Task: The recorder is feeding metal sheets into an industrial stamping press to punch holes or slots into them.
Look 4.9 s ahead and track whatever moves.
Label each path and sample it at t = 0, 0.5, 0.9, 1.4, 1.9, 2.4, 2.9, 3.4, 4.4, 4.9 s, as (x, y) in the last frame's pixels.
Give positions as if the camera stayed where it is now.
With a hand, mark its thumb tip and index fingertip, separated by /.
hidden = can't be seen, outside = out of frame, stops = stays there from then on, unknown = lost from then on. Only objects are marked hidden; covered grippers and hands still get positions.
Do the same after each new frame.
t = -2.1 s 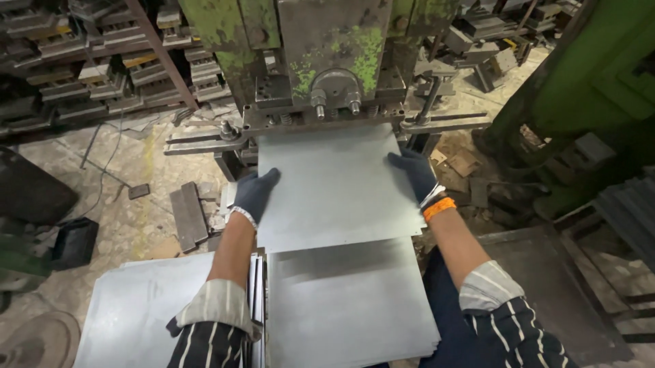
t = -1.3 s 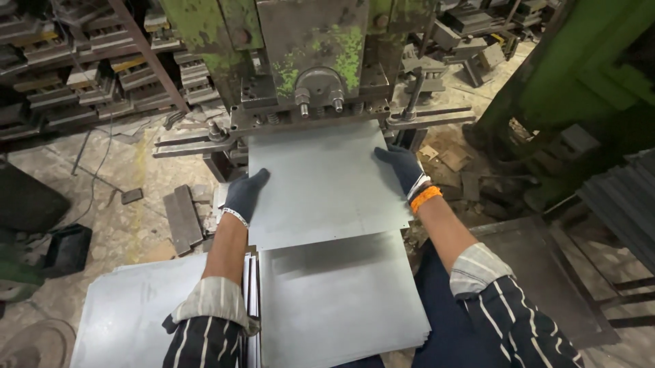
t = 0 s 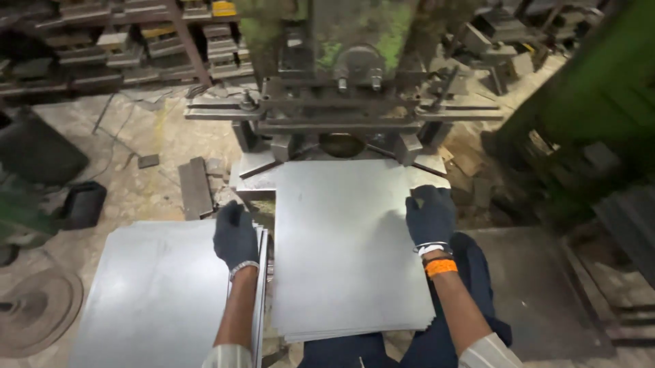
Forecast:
grey metal sheet: (164, 294) (164, 294) (163, 293) (233, 256) (349, 191) (349, 157) (351, 163) (348, 163) (346, 236) (351, 236)
left hand: (246, 210)/(240, 201) (85, 228)/(62, 214) (193, 285)/(161, 281) (169, 257)/(150, 248) (300, 191)/(288, 180) (303, 139)/(291, 140) (303, 137)/(290, 139) (302, 136)/(290, 138) (286, 220)/(275, 214) (141, 216)/(131, 210)
right hand: (407, 200)/(412, 192) (224, 270)/(236, 261) (239, 301)/(243, 298) (278, 232)/(289, 223) (416, 183)/(421, 176) (407, 134)/(414, 127) (405, 134)/(412, 128) (402, 132)/(407, 128) (392, 211)/(406, 198) (247, 253)/(250, 238)

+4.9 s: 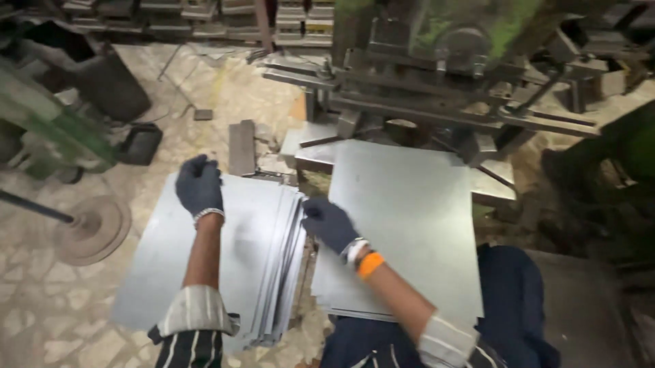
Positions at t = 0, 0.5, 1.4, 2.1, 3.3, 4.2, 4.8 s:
grey metal sheet: (205, 256) (208, 248) (368, 195) (412, 146) (395, 150) (383, 214) (383, 214)
left hand: (212, 163)/(204, 156) (236, 244)/(207, 232) (315, 195)/(304, 178) (378, 111)/(363, 112) (374, 109)/(354, 114) (328, 192)/(319, 183) (159, 174)/(137, 155)
right hand: (304, 220)/(307, 206) (278, 260)/(273, 258) (436, 192)/(450, 182) (483, 120)/(486, 118) (469, 119)/(474, 118) (449, 205)/(466, 191) (270, 192)/(278, 191)

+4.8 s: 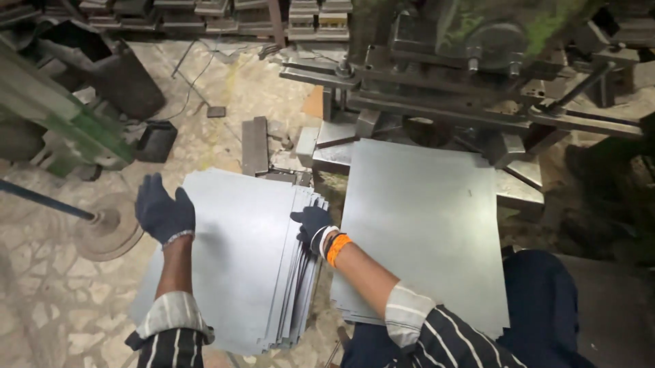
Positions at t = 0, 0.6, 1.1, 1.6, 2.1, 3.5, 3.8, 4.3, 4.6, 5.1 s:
grey metal sheet: (220, 256) (228, 237) (359, 218) (468, 173) (476, 144) (486, 168) (456, 238) (491, 244) stops
left hand: (185, 194)/(163, 175) (255, 212)/(234, 204) (292, 196)/(283, 204) (390, 165)/(375, 151) (407, 125)/(388, 123) (408, 153)/(388, 140) (387, 212)/(371, 204) (294, 179)/(285, 166) (199, 193)/(176, 178) (267, 232)/(240, 223)
right hand: (298, 209)/(305, 207) (298, 230)/(294, 227) (429, 189)/(435, 176) (524, 176)/(533, 161) (524, 131)/(525, 124) (514, 164)/(530, 143) (491, 210)/(506, 198) (379, 209)/(381, 203) (296, 232)/(300, 222) (301, 265)/(289, 257)

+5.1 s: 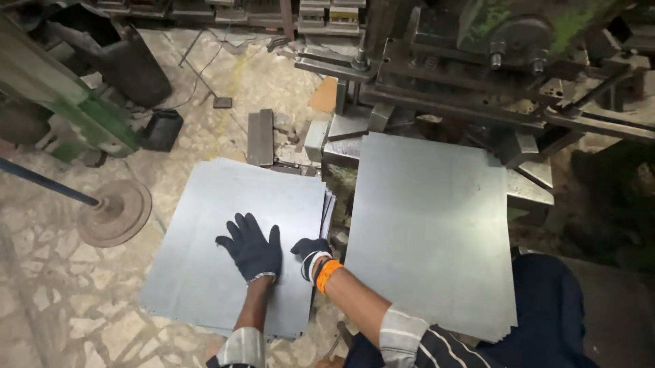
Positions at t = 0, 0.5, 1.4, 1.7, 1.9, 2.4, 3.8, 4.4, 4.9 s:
grey metal sheet: (241, 245) (344, 216) (464, 164) (459, 155) (460, 153) (456, 152) (424, 222) (424, 229) (430, 228)
left hand: (276, 229)/(248, 219) (256, 208)/(264, 207) (435, 136)/(413, 134) (431, 115)/(413, 116) (429, 118)/(412, 119) (430, 114)/(412, 117) (426, 193)/(400, 176) (438, 191)/(400, 157) (313, 172)/(293, 159)
right hand: (307, 264)/(295, 255) (427, 202)/(431, 195) (565, 156)/(571, 152) (561, 134)/(570, 130) (566, 135)/(574, 130) (560, 133)/(569, 127) (520, 201)/(536, 185) (497, 206)/(526, 205) (333, 230)/(329, 202)

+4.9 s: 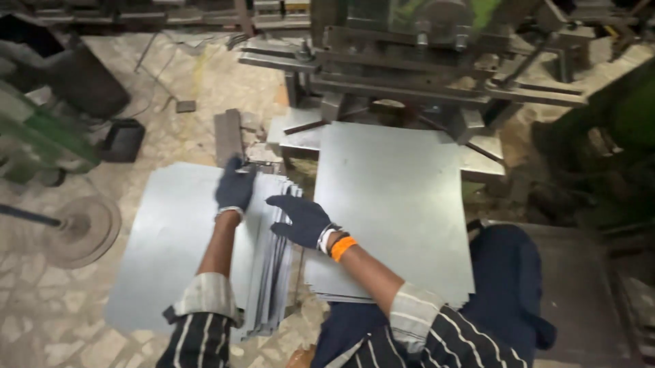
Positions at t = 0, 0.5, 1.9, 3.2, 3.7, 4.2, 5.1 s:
grey metal sheet: (184, 247) (186, 249) (401, 157) (396, 137) (396, 157) (383, 244) (383, 244)
grey metal sheet: hidden hidden (226, 209) (226, 209) (226, 209) (226, 209) (174, 241)
left hand: (256, 167)/(236, 155) (220, 234)/(191, 222) (348, 148)/(330, 142) (350, 105)/(334, 104) (349, 142)/(327, 135) (321, 186)/(309, 171) (187, 225)/(161, 220)
right hand: (277, 223)/(271, 196) (267, 255)/(264, 242) (458, 155)/(470, 139) (461, 113)/(463, 110) (456, 148)/(469, 131) (445, 192)/(454, 185) (262, 230)/(256, 230)

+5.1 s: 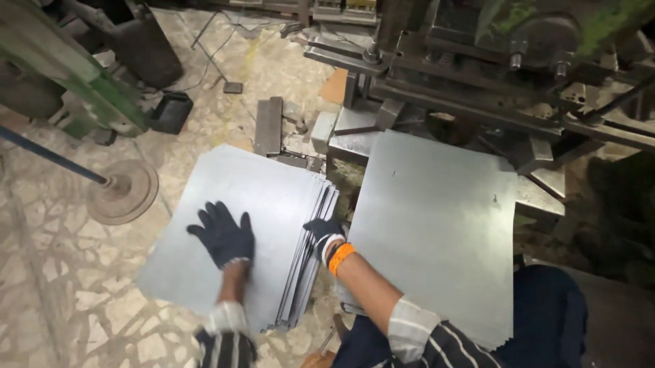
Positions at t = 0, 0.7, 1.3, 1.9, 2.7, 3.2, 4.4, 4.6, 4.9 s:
grey metal sheet: (233, 230) (324, 226) (514, 172) (505, 146) (490, 151) (491, 168) (430, 228) stops
grey metal sheet: hidden (283, 196) (283, 196) (283, 196) (283, 196) (283, 196) (283, 196) (230, 229) (236, 228)
left hand: (243, 215)/(218, 205) (262, 190)/(247, 184) (434, 161)/(415, 153) (442, 117)/(421, 116) (442, 113)/(422, 112) (441, 146)/(418, 125) (219, 172)/(205, 155) (249, 206)/(219, 192) (285, 221)/(261, 206)
right hand: (311, 232)/(304, 230) (373, 213)/(383, 204) (570, 178)/(581, 170) (569, 135)/(575, 129) (567, 135)/(570, 129) (566, 164)/(578, 150) (297, 226)/(299, 224) (302, 249)/(302, 243) (287, 249)/(293, 246)

